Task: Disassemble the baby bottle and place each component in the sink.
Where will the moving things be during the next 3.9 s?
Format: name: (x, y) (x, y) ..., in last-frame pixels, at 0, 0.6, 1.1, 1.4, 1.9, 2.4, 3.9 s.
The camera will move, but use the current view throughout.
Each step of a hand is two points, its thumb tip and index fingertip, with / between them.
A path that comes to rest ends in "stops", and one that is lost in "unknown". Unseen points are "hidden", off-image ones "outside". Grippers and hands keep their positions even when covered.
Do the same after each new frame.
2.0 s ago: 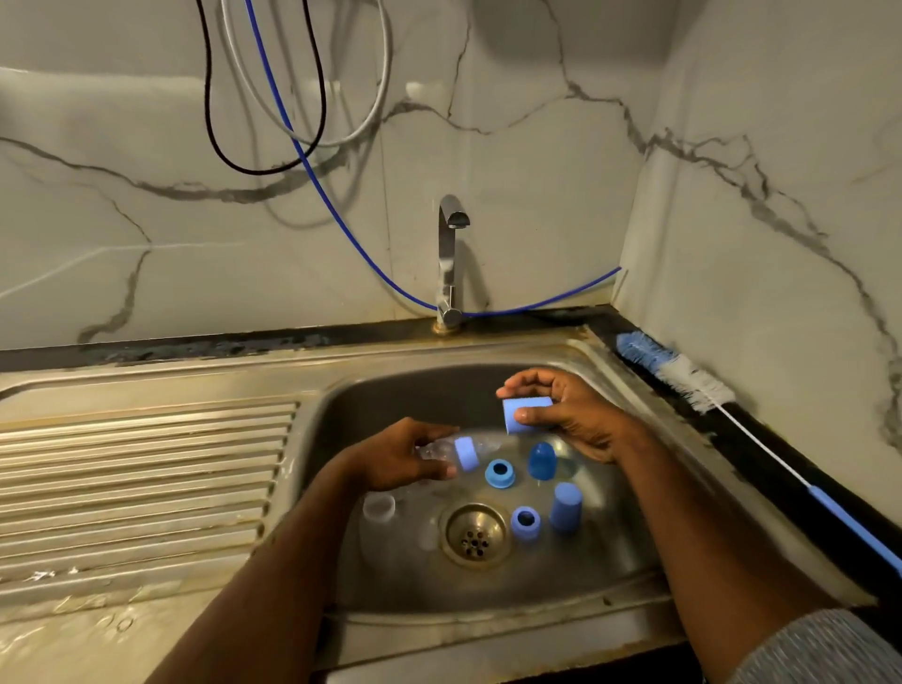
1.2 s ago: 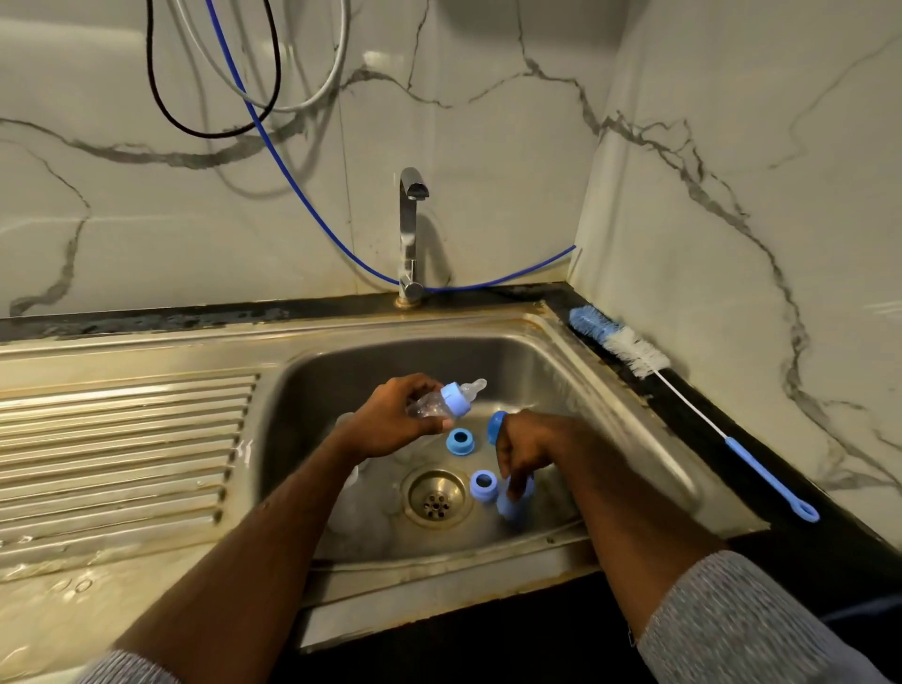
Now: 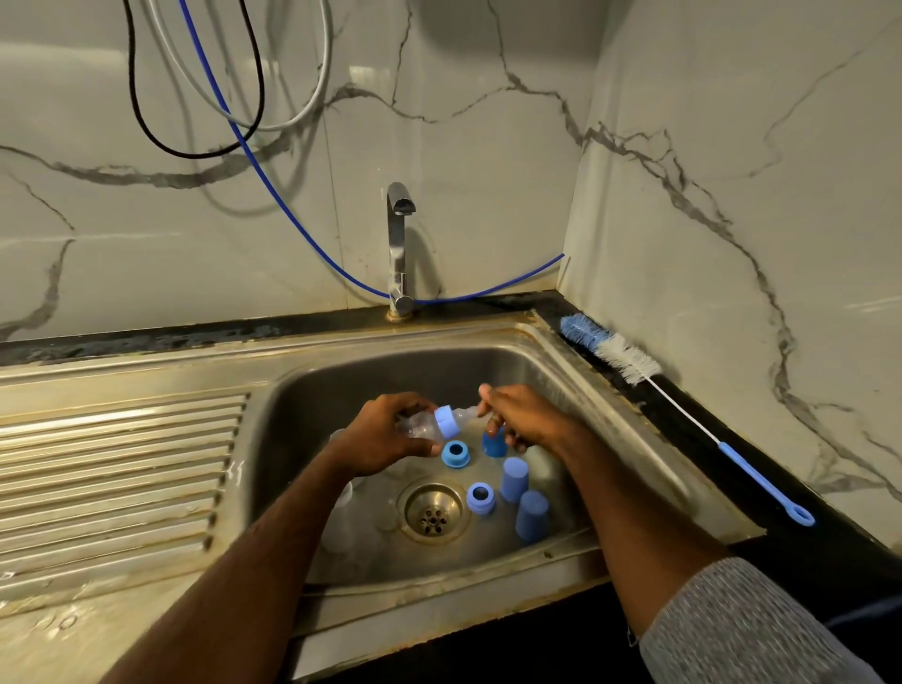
clear baby bottle body: (420, 426) (410, 422) (401, 426) (396, 427) (392, 423) (377, 455) (341, 551)
blue bottle collar ring: (447, 422) (442, 423) (430, 415) (428, 418) (419, 412) (437, 412) (414, 448)
clear silicone nipple: (468, 415) (460, 409) (453, 404) (449, 403) (443, 402) (458, 404) (433, 435)
left hand: (438, 446)/(435, 408) (429, 442)/(427, 411) (415, 436)/(417, 414) (415, 440)/(414, 411) (413, 437)/(413, 406) (388, 444)/(395, 415) (381, 513)/(369, 477)
right hand: (478, 388)/(481, 418) (429, 409)/(433, 418) (425, 412)/(432, 403) (423, 409)/(423, 392) (423, 421)/(419, 397) (440, 429)/(434, 399) (413, 454)/(409, 433)

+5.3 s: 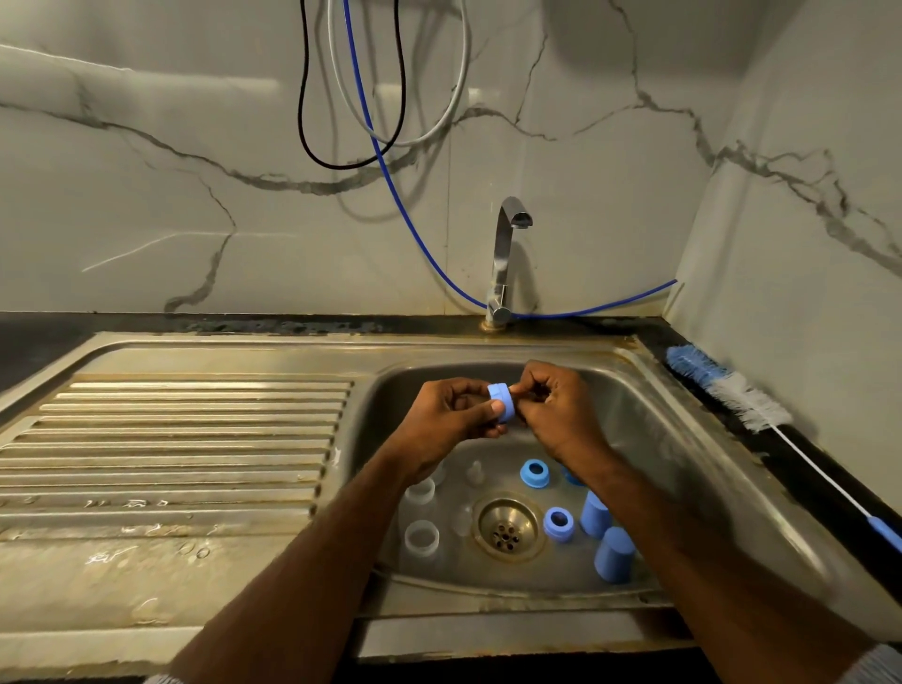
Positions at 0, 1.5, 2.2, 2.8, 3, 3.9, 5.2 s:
blue bottle collar ring: (500, 402) (497, 396) (505, 407) (547, 535) (555, 554) (561, 569) (561, 569)
clear silicone nipple: hidden (483, 393) (487, 415) (474, 432) (477, 434) (486, 447) (465, 565)
left hand: (496, 405)/(497, 390) (496, 409)/(489, 382) (493, 422)/(485, 408) (483, 449)/(480, 430) (486, 448)/(482, 430) (484, 464)/(477, 445) (428, 395)/(429, 404)
right hand: (514, 400)/(511, 399) (510, 399)/(507, 394) (504, 399)/(500, 390) (562, 551)/(545, 519) (559, 541)/(548, 530) (495, 454)/(492, 438) (461, 509)/(454, 493)

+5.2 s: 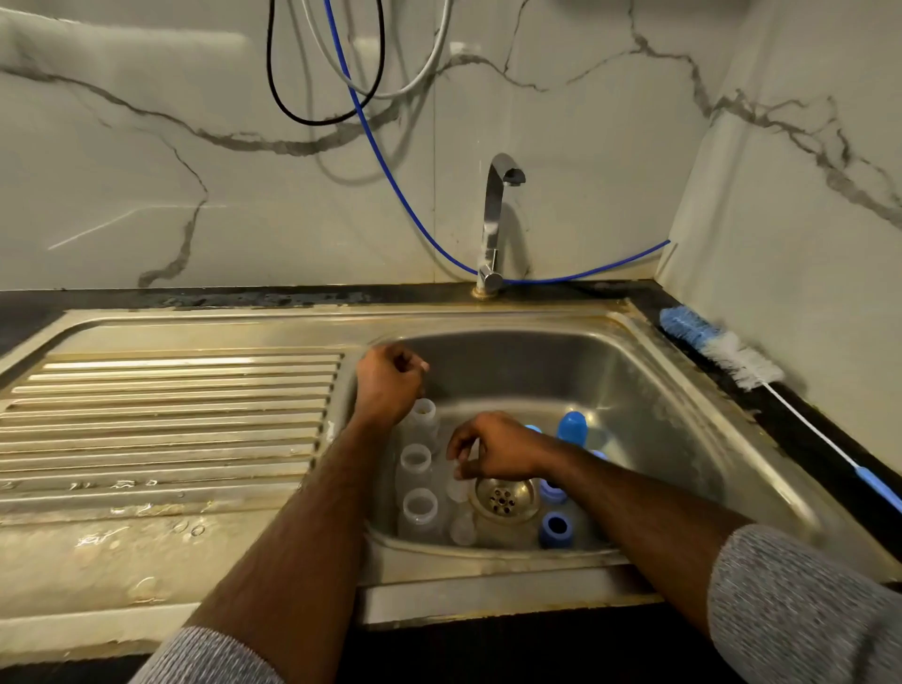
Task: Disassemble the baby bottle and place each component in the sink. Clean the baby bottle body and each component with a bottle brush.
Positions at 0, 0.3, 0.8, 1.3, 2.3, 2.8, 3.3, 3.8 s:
clear baby bottle body: (423, 420) (423, 420) (420, 409) (480, 359) (600, 353) (408, 322) (377, 327) (393, 347)
blue and white bottle brush: (782, 401) (782, 401) (782, 401) (782, 401) (705, 368) (544, 326) (547, 338) (531, 361)
left hand: (420, 364)/(422, 373) (406, 350)/(406, 348) (421, 364)/(412, 349) (486, 379)/(478, 339) (611, 373)/(595, 337) (429, 335)/(404, 302) (390, 344)/(371, 308) (401, 362)/(400, 324)
right hand: (457, 476)/(450, 460) (449, 410)/(438, 394) (430, 397)/(427, 393) (514, 356)/(517, 339) (819, 407)/(803, 393) (598, 335)/(601, 352) (599, 343)/(620, 374) (581, 359)/(600, 384)

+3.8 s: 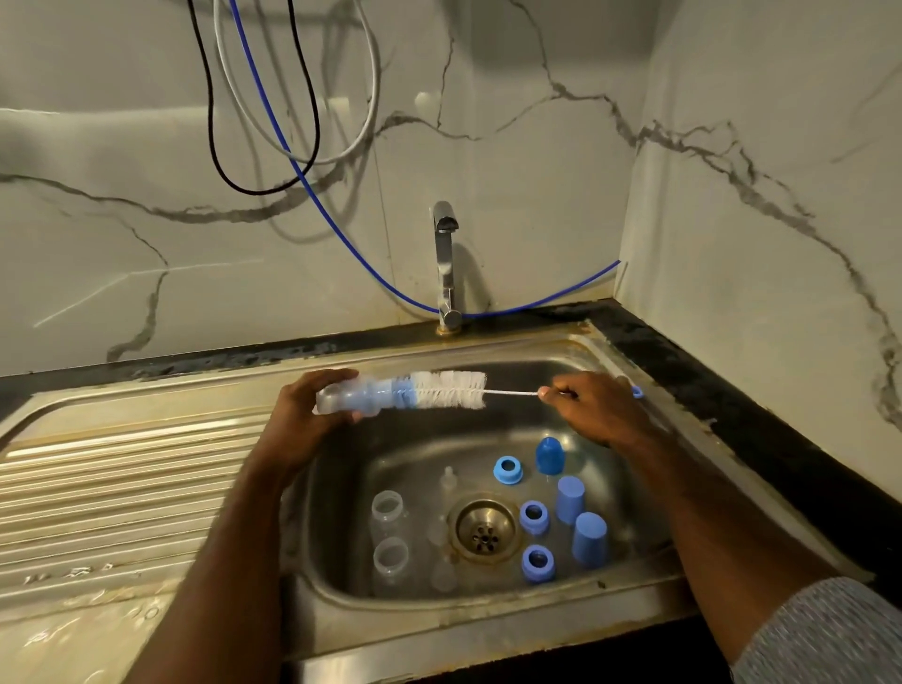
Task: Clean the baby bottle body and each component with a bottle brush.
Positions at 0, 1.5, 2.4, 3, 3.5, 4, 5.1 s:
clear baby bottle body: (351, 398) (341, 390) (350, 379) (348, 389) (340, 403) (341, 370) (340, 373)
blue and white bottle brush: (498, 392) (492, 384) (474, 372) (471, 382) (481, 392) (482, 365) (467, 370)
left hand: (361, 411)/(358, 373) (315, 359)/(336, 384) (347, 383)/(342, 361) (342, 388)/(344, 363) (311, 364)/(346, 393) (312, 361)/(332, 357) (329, 364)/(327, 353)
right hand: (540, 387)/(562, 409) (531, 385)/(554, 409) (519, 375)/(539, 399) (515, 377)/(541, 399) (523, 391)/(550, 411) (522, 375)/(545, 402) (503, 376)/(541, 403)

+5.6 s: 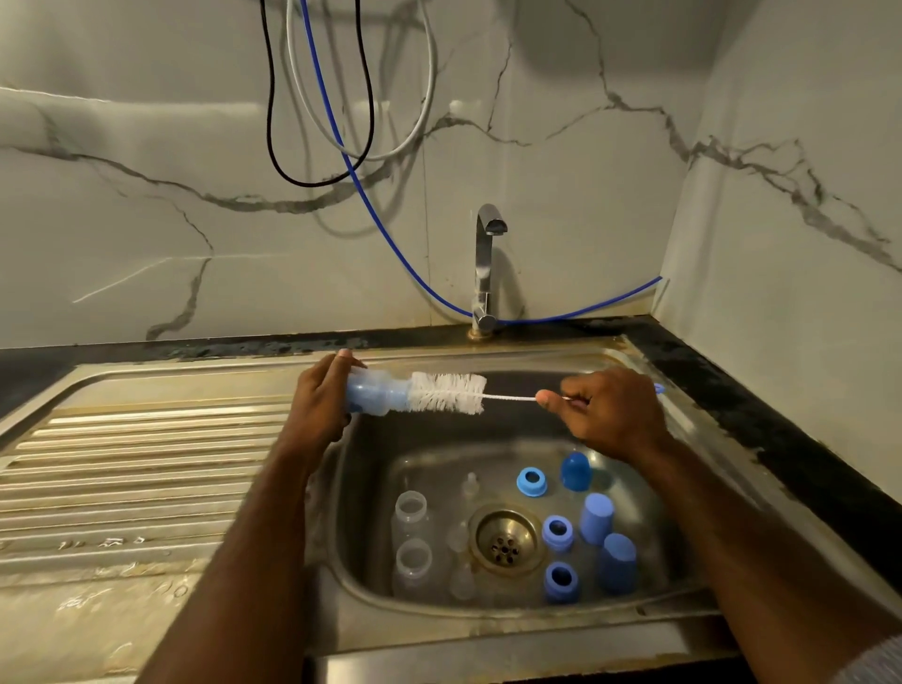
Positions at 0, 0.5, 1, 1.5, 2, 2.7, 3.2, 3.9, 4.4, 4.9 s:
clear baby bottle body: (371, 392) (376, 353) (380, 394) (387, 365) (386, 384) (383, 362) (389, 380) (387, 374) (393, 390) (373, 363)
blue and white bottle brush: (498, 398) (498, 366) (508, 397) (504, 377) (508, 389) (517, 365) (513, 380) (503, 382) (522, 375) (514, 374)
left hand: (351, 357)/(366, 375) (348, 344)/(358, 332) (358, 356)/(376, 372) (377, 351)/(373, 338) (360, 360)/(375, 360) (351, 348)/(373, 349) (373, 367)/(383, 360) (381, 369)/(381, 354) (372, 364)/(394, 385) (379, 368)/(364, 347)
right hand: (539, 391)/(588, 417) (538, 378)/(550, 420) (551, 390)/(592, 420) (541, 382)/(583, 413) (552, 387)/(597, 413) (561, 370)/(600, 403) (553, 383)/(596, 411) (538, 385)/(584, 413) (563, 374)/(595, 413) (553, 377)/(596, 408)

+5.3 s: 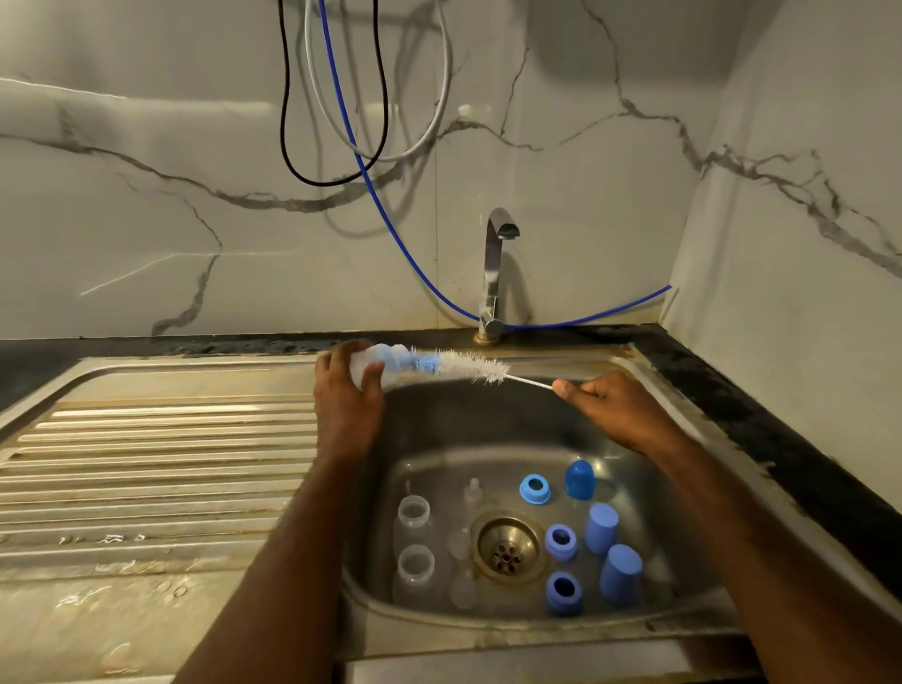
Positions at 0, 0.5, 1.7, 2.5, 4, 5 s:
clear baby bottle body: (378, 364) (359, 370) (429, 383) (443, 380) (439, 386) (441, 363)
blue and white bottle brush: (519, 379) (509, 388) (485, 372) (487, 361) (477, 373) (448, 355)
left hand: (376, 360)/(363, 346) (338, 356)/(334, 353) (440, 377)/(427, 368) (448, 373)/(442, 369) (440, 383)/(440, 382) (430, 368)/(438, 368)
right hand: (554, 381)/(594, 414) (544, 386)/(584, 423) (528, 385)/(540, 417) (528, 379)/(540, 413) (533, 399)/(535, 420) (525, 386)/(525, 398)

